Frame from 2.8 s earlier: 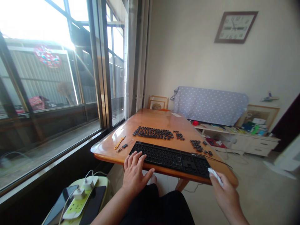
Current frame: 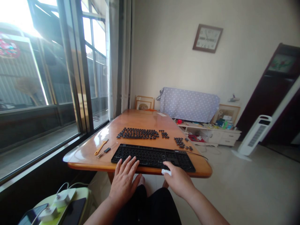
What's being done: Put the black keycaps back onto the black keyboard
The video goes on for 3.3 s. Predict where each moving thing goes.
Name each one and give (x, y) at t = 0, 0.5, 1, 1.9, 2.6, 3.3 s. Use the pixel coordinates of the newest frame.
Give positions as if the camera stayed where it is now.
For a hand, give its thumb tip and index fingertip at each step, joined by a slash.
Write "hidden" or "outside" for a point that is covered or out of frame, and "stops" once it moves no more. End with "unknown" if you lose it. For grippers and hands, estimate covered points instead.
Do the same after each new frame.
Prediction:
crumpled white wipe: (166, 172) (168, 170) (173, 165) (188, 166) (182, 161) (160, 164)
right hand: (167, 173)/(163, 163) (169, 171)/(164, 163) (174, 166)/(172, 156) (184, 165)/(184, 164) (178, 161)/(180, 163) (158, 156)/(157, 164)

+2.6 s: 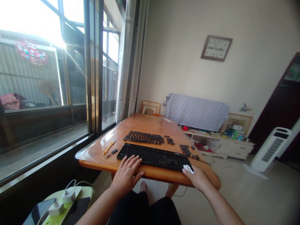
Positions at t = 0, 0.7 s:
crumpled white wipe: (188, 169) (166, 170)
left hand: (142, 173)/(142, 160) (147, 180)/(147, 163)
right hand: (184, 169)/(186, 172) (164, 162)/(162, 169)

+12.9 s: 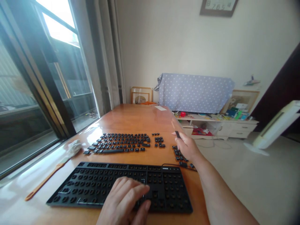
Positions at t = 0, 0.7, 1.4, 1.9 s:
wire keycap puller with dark handle: (178, 134) (188, 152) hidden hidden
small dark switch puller: (87, 152) (72, 162) (57, 172) (61, 174)
right hand: (177, 139)/(172, 135) (153, 164)/(143, 154) (166, 149)/(164, 143) (168, 147)/(167, 142)

